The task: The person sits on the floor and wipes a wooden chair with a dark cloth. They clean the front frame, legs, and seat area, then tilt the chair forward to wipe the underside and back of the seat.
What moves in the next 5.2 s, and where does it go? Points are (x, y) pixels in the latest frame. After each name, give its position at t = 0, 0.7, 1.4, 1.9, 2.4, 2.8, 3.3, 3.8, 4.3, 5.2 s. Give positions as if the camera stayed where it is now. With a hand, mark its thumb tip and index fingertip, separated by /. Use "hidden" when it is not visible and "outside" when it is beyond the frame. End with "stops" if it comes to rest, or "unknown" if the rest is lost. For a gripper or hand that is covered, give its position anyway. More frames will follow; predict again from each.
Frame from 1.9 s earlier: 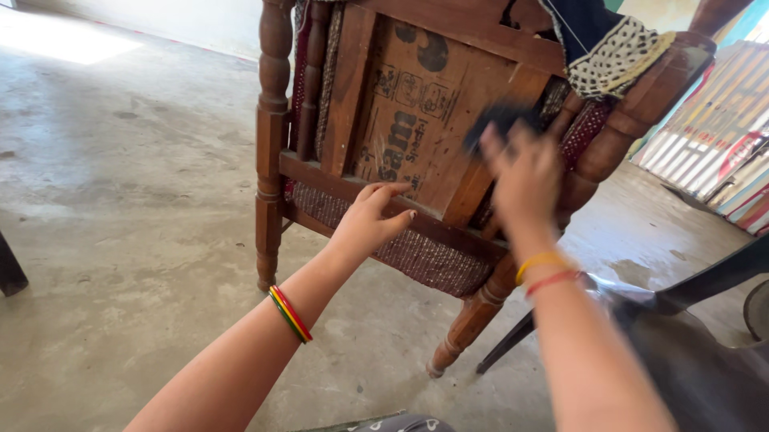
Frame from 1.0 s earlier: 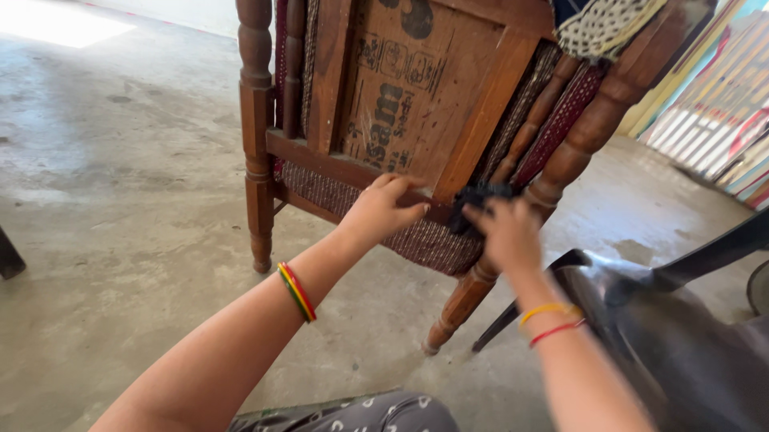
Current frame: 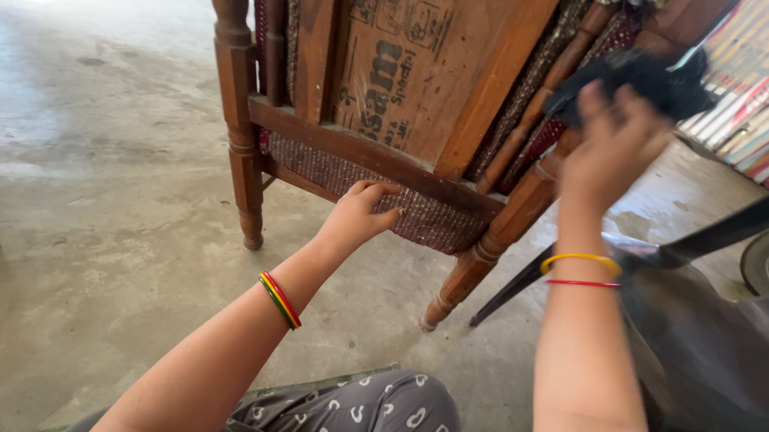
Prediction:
dark patterned cloth: (631, 84) (612, 88) (643, 105) (528, 253) (517, 227) (595, 157) (472, 273) (520, 232) (429, 265) (367, 251)
left hand: (400, 215)/(399, 190) (501, 198)/(499, 168) (483, 212)/(480, 190) (471, 221)/(469, 201) (453, 222)/(450, 203) (447, 222)/(445, 205) (430, 229)/(428, 214) (418, 235)/(414, 219) (408, 245)/(399, 218) (377, 179)/(382, 186)
right hand: (594, 128)/(592, 105) (616, 136)/(621, 80) (658, 118)/(677, 75) (551, 261)/(556, 245) (483, 226)/(494, 215) (561, 171)/(571, 140) (473, 283)/(456, 262) (501, 236)/(522, 235) (460, 252)/(455, 246) (365, 278)/(369, 254)

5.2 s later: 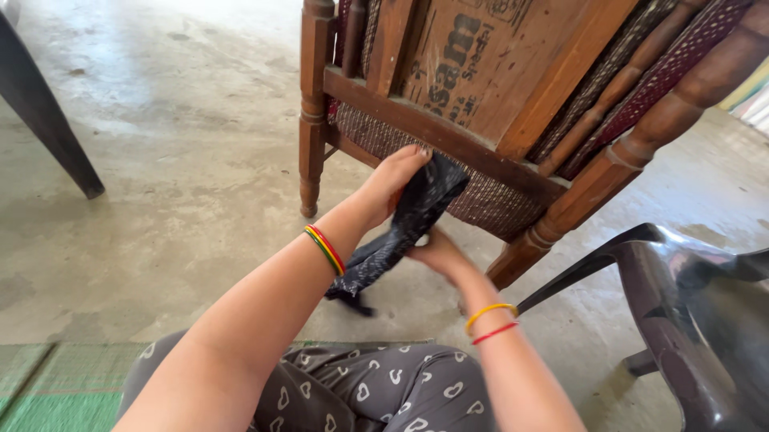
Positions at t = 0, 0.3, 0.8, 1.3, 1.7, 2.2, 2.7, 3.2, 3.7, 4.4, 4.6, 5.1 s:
dark patterned cloth: (408, 222) (392, 224) (425, 225) (508, 153) (433, 132) (433, 145) (440, 147) (379, 201) (333, 221) (363, 204) (396, 204) (417, 183)
left hand: (427, 151)/(432, 160) (320, 99)/(322, 106) (412, 191)/(416, 177) (373, 196)/(374, 199) (342, 210)/(344, 209) (330, 199)/(326, 184) (315, 185)/(304, 162) (339, 197)/(328, 169) (295, 187)/(301, 176) (314, 199)/(321, 180) (341, 211)/(337, 191) (336, 207)/(334, 197)
right hand: (404, 249)/(410, 229) (428, 228)/(439, 212) (419, 205)/(449, 165) (478, 157)/(496, 134) (423, 127)/(431, 116) (429, 136)/(432, 109) (442, 127)/(436, 103) (387, 177)/(385, 169) (391, 201)/(403, 207) (429, 150)/(427, 150) (443, 103)/(443, 99) (427, 109)/(425, 100)

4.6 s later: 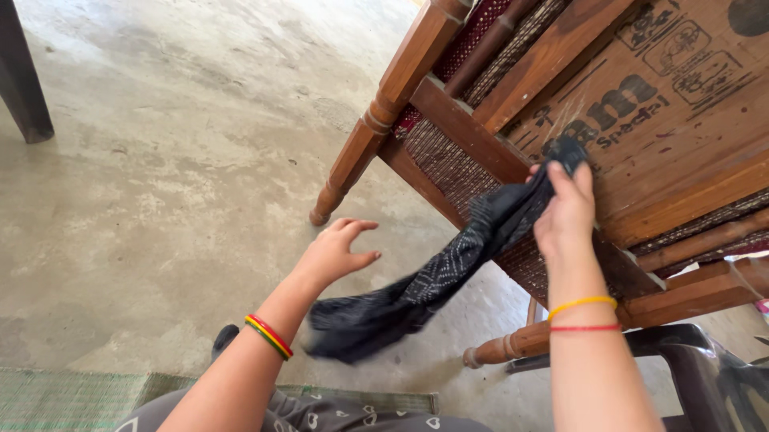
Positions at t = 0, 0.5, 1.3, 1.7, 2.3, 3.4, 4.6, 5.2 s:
dark patterned cloth: (451, 264) (471, 237) (467, 246) (463, 246) (466, 250) (521, 320) (493, 325) (502, 308)
left hand: (377, 256)/(375, 225) (371, 248)/(367, 230) (369, 248)/(366, 239) (367, 248)/(365, 239) (366, 248)/(363, 241) (364, 273)/(361, 265) (444, 342)/(443, 279) (536, 271)/(532, 259)
right hand: (555, 163)/(551, 155) (513, 155)/(509, 142) (517, 156)/(511, 143) (513, 152)/(507, 143) (519, 162)/(506, 150) (587, 236)/(601, 227) (560, 264)/(567, 243) (516, 314)/(556, 292)

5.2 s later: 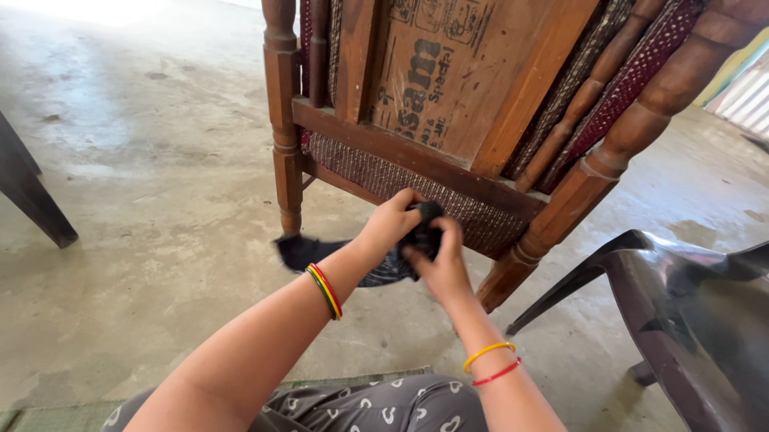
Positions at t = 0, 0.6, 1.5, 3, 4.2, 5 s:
dark patterned cloth: (402, 250) (507, 257) (491, 277) (521, 226) (477, 223) (612, 107)
left hand: (422, 213)/(424, 206) (433, 218)/(434, 206) (403, 249)/(404, 245) (398, 255)/(402, 254) (395, 272)/(399, 273) (398, 255)/(401, 258)
right hand: (408, 250)/(433, 223) (508, 193)/(507, 182) (521, 224)/(517, 195) (542, 173)/(554, 158) (512, 207)/(520, 177) (551, 129)/(555, 96)

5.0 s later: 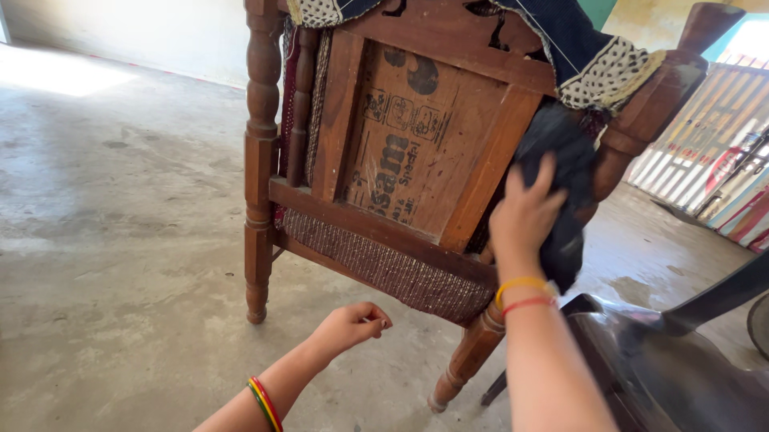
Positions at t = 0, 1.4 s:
dark patterned cloth: (560, 180) (380, 380)
left hand: (382, 324)/(385, 327) (380, 316)/(382, 294)
right hand: (512, 199)/(511, 171) (410, 324)/(425, 311)

